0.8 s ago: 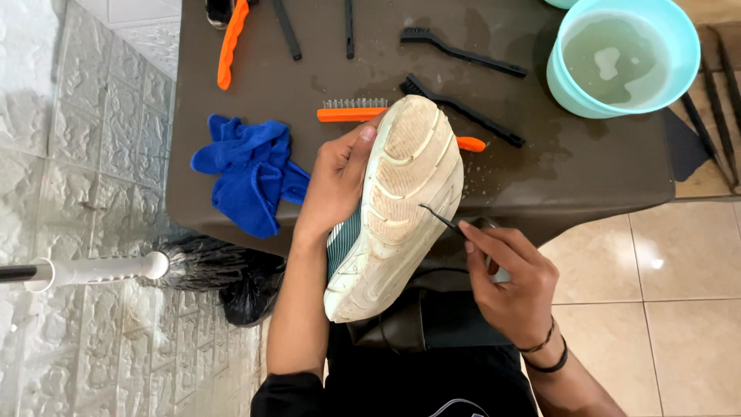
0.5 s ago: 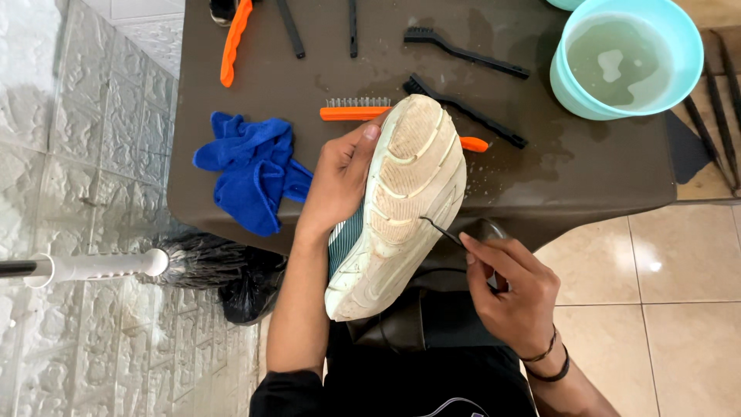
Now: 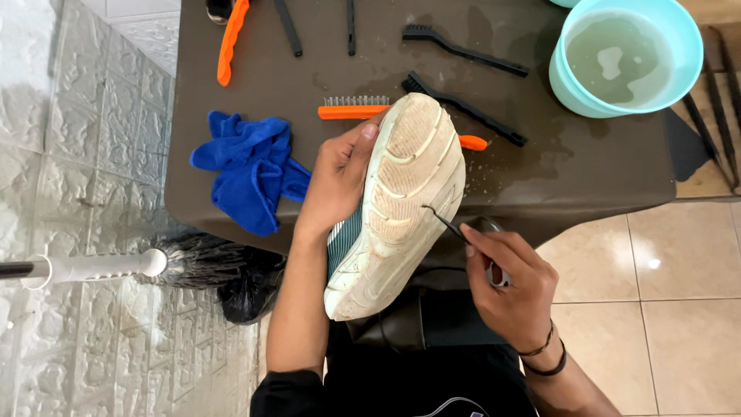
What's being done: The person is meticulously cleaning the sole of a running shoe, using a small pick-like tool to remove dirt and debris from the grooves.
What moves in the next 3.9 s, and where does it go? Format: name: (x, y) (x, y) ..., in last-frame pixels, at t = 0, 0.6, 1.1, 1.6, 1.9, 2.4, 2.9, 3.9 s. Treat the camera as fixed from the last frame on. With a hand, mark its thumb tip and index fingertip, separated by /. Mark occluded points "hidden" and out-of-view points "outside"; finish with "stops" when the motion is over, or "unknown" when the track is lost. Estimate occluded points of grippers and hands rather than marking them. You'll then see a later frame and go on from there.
white and teal running shoe: (399, 206) (402, 206) (403, 207) (400, 209) (385, 201) (377, 200) (388, 211) (390, 211)
thin black pick tool: (475, 247) (479, 247) (532, 205) (540, 170) (536, 158) (530, 139) stops
narrow orange wire brush: (376, 112) (376, 112) (376, 112) (376, 112) (344, 107) (488, 36) outside (643, 60)
left hand: (374, 126)/(401, 108) (375, 124)/(401, 109) (373, 124)/(402, 107) (373, 126)/(399, 109) (342, 120)/(372, 123) (324, 120)/(365, 126) (352, 126)/(383, 108) (356, 126)/(384, 108)
right hand: (475, 244)/(464, 230) (478, 248)/(468, 231) (530, 202)/(516, 187) (533, 163)/(526, 135) (452, 118)/(440, 96) (530, 50)/(528, 37) outside (667, 81)/(686, 69)

